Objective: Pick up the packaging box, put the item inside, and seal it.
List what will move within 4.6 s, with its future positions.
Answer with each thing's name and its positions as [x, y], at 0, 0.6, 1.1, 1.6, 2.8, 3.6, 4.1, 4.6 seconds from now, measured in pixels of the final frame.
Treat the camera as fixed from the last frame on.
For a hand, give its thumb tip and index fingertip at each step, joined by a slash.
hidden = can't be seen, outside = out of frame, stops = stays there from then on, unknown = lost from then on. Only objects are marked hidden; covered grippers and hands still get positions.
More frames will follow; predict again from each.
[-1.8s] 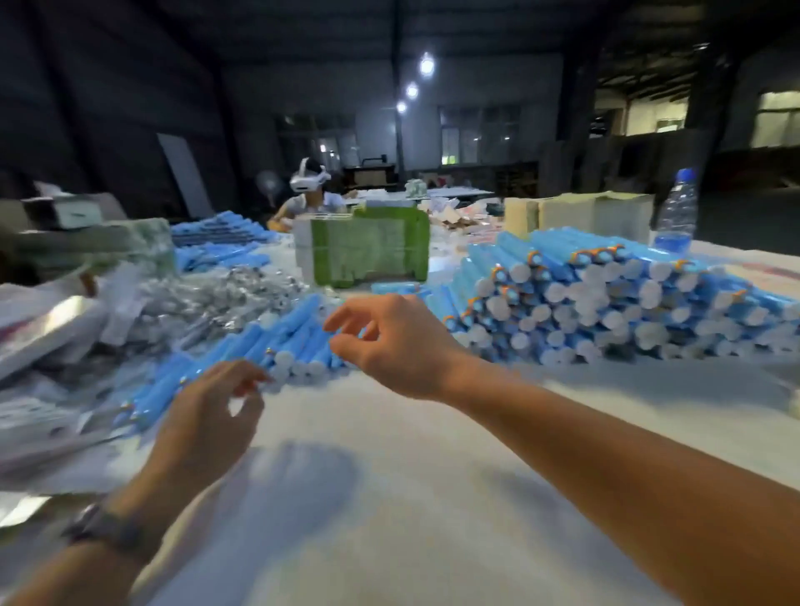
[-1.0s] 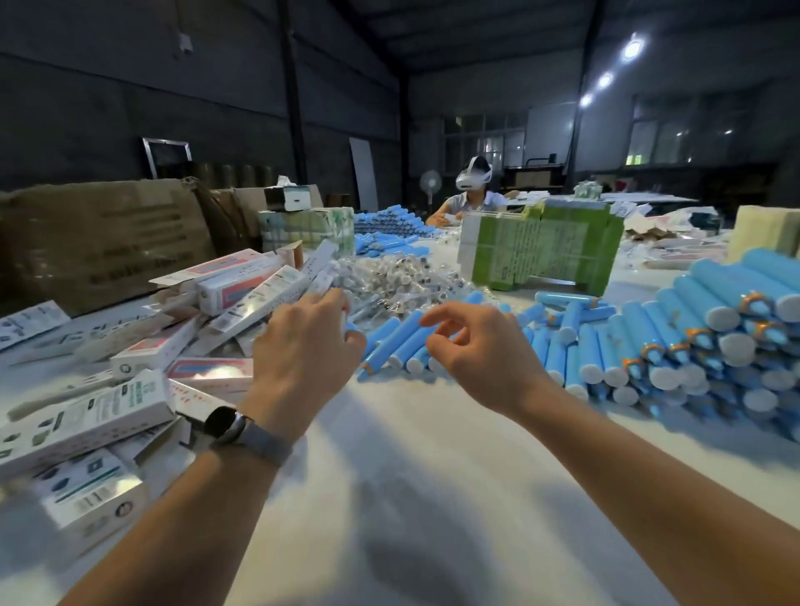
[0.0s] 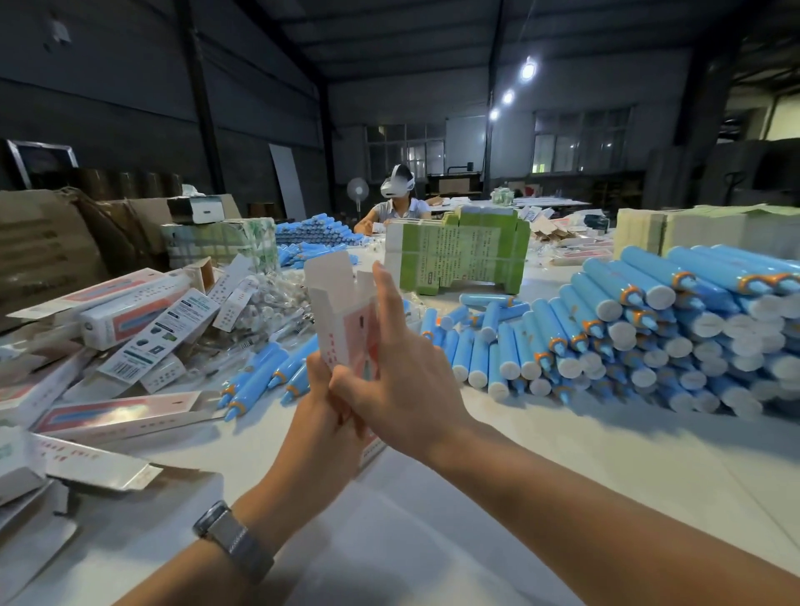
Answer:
white and pink toothbrush box: [352, 350] [357, 365] [355, 365] [359, 359] [366, 356] [360, 357] [256, 332] [249, 324]
blue electric toothbrush handle: [479, 357] [481, 358] [479, 362] [465, 291] [442, 221] [382, 318] hidden hidden
left hand: [367, 378]/[378, 356] [371, 390]/[361, 365] [372, 398]/[363, 355] [372, 397]/[362, 358] [374, 390]/[366, 359] [365, 376]/[352, 371] [276, 346]/[251, 339] [273, 346]/[250, 341]
right hand: [330, 367]/[373, 257] [491, 381]/[481, 370] [480, 366]/[478, 349] [448, 308]/[450, 292] [417, 243]/[486, 131] [397, 313]/[391, 316] [379, 306]/[361, 294] [369, 301]/[367, 298]

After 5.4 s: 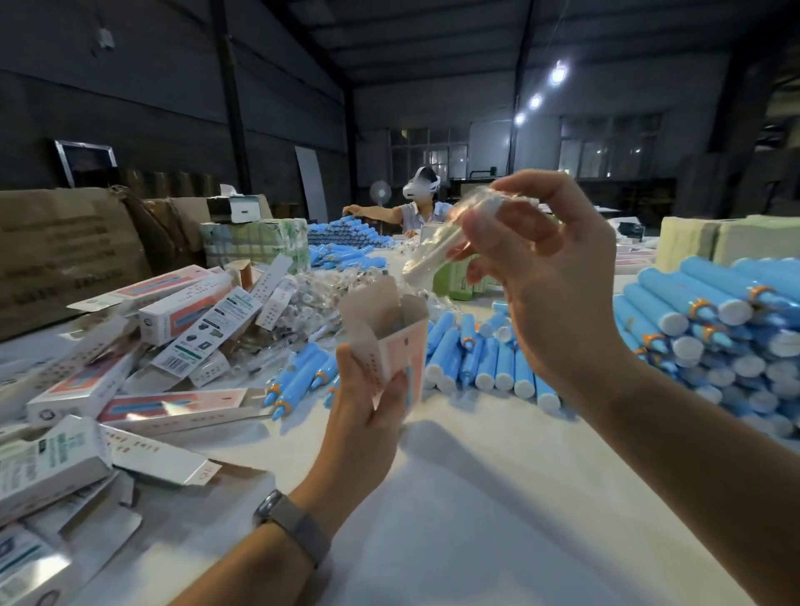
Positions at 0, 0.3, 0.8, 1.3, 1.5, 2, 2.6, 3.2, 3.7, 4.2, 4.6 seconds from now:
white and pink toothbrush box: [390, 359] [388, 355] [399, 360] [399, 359] [398, 356] [417, 378] [418, 389] [420, 399] [415, 402] stops
brush head in clear wrapper: [448, 237] [416, 287] [417, 311] [418, 308] hidden hidden hidden hidden hidden hidden hidden
left hand: [400, 376]/[388, 356] [397, 372]/[382, 356] [408, 378]/[393, 366] [407, 378]/[393, 367] [404, 378]/[390, 357] [407, 376]/[387, 302] [393, 350]/[392, 296] [403, 353]/[407, 317] [391, 338]/[393, 320] [378, 334]/[381, 307] [391, 340]/[408, 319]
right hand: [461, 222]/[491, 198] [417, 279]/[443, 255] [413, 300]/[427, 287] [408, 299]/[422, 287] [410, 316]/[420, 310] [426, 326]/[411, 293] [406, 336]/[432, 299] [417, 342]/[426, 305] [425, 328]/[418, 313] [414, 334]/[415, 311] [415, 322]/[421, 320]

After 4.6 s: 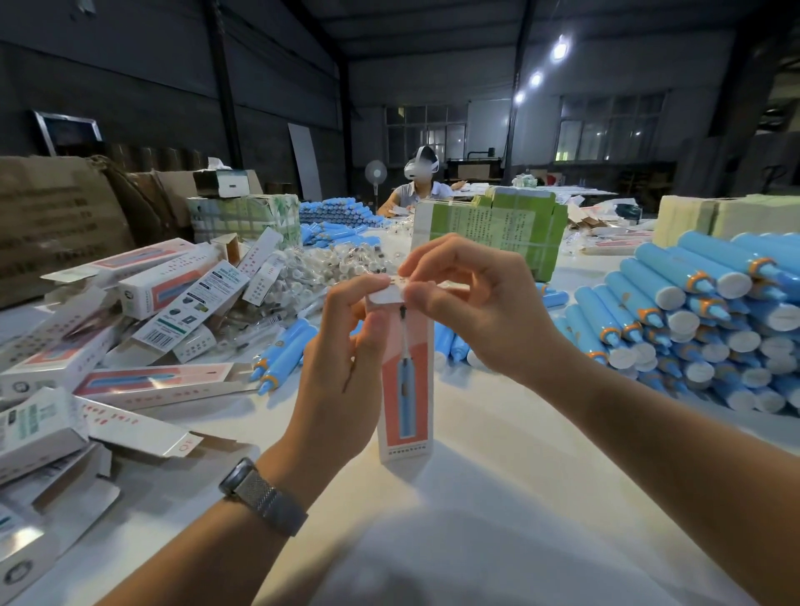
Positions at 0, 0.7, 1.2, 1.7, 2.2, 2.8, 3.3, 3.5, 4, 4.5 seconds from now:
white and pink toothbrush box: [405, 375] [401, 375] [406, 372] [404, 372] [404, 376] [403, 334] outside outside outside hidden
left hand: [377, 307]/[395, 285] [372, 298]/[380, 298] [380, 307]/[375, 260] [374, 302]/[385, 279] [373, 295]/[381, 292] [374, 295]/[355, 274] unknown
right hand: [403, 289]/[410, 287] [395, 293]/[397, 291] [403, 277]/[413, 282] [407, 284]/[404, 284] [405, 291]/[391, 282] [372, 348]/[398, 239] unknown

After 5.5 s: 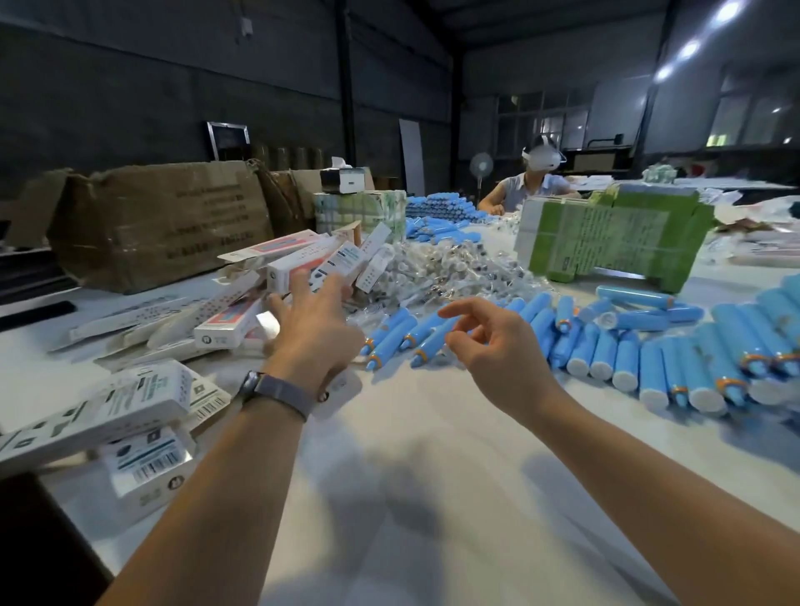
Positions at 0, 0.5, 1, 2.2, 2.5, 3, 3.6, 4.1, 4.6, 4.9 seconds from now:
white and pink toothbrush box: [275, 331] [476, 354] [564, 326] [536, 338] [538, 336] [529, 299] [520, 311] [501, 313] [395, 293] [361, 282]
blue electric toothbrush handle: hidden hidden [646, 353] [601, 382] [608, 394] [595, 258] [592, 211] [512, 295] [391, 315] [364, 307]
left hand: [329, 336]/[351, 294] [448, 311]/[467, 323] [554, 371]/[540, 310] [502, 391]/[515, 347] [504, 391]/[517, 349] [503, 338]/[497, 330] [486, 340]/[474, 342] [482, 336]/[473, 335] [410, 311]/[396, 291] [381, 296]/[363, 273]
right hand: [449, 333]/[436, 319] [455, 382]/[441, 318] [492, 307]/[513, 286] [583, 353]/[602, 332] [589, 387]/[608, 377] [588, 266]/[588, 265] [550, 259]/[674, 112] [518, 293]/[522, 277] [458, 281]/[452, 273] [395, 297]/[399, 276]

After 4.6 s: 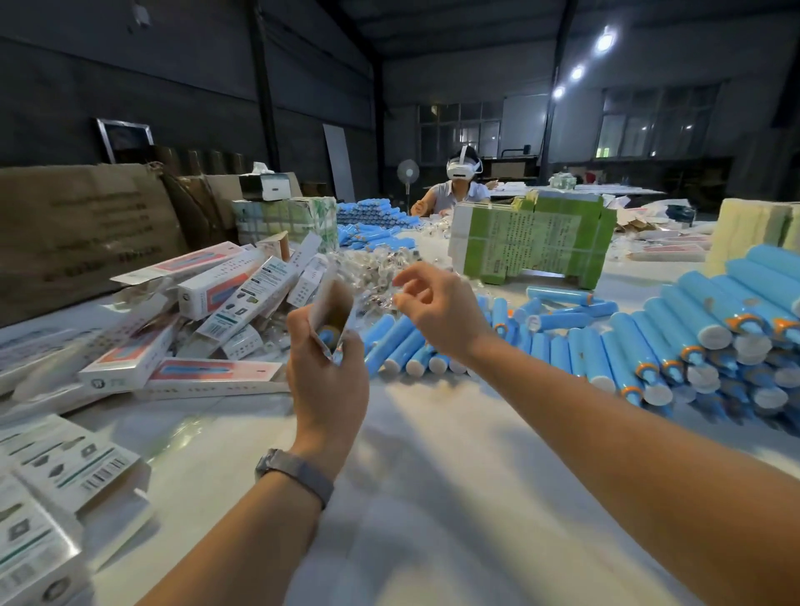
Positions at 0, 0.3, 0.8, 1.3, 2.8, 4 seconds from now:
white and pink toothbrush box: [331, 322] [297, 319] [290, 315] [391, 326] [547, 361] [562, 379]
blue electric toothbrush handle: [328, 337] [296, 331] [288, 328] hidden hidden hidden
brush head in clear wrapper: hidden hidden [338, 261] [454, 271] hidden hidden
left hand: [349, 330]/[332, 310] [315, 315]/[292, 292] [312, 313]/[293, 288] [405, 339]/[381, 336] [542, 285]/[540, 276] [551, 307]/[584, 296]
right hand: [398, 294]/[391, 286] [330, 312]/[334, 289] [336, 264]/[337, 277] [475, 243]/[508, 214] [561, 299]/[551, 269] [592, 306]/[593, 303]

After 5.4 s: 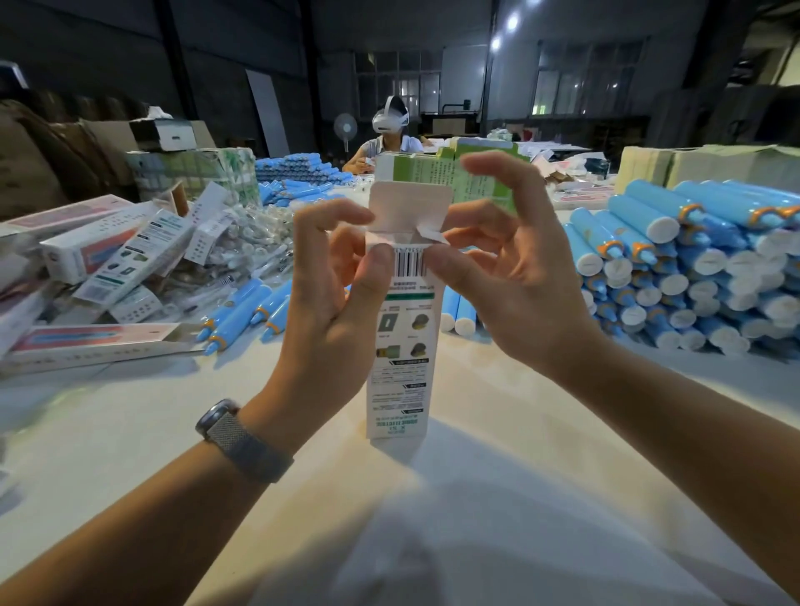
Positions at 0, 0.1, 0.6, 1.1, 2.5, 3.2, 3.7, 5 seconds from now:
white and pink toothbrush box: [404, 337] [402, 339] [400, 346] [396, 347] [388, 345] [387, 347] [382, 349] [395, 351]
left hand: [387, 238]/[374, 217] [383, 241]/[367, 205] [371, 253]/[373, 246] [368, 248]/[381, 236] [368, 237]/[377, 231] [343, 235]/[358, 236] [371, 250]/[358, 222] [445, 319]/[388, 222]
right hand: [424, 249]/[456, 184] [421, 251]/[427, 210] [423, 240]/[410, 247] [406, 261]/[408, 248] [401, 244]/[395, 244] [414, 254]/[395, 239] [404, 241]/[394, 234] [402, 239]/[393, 244]

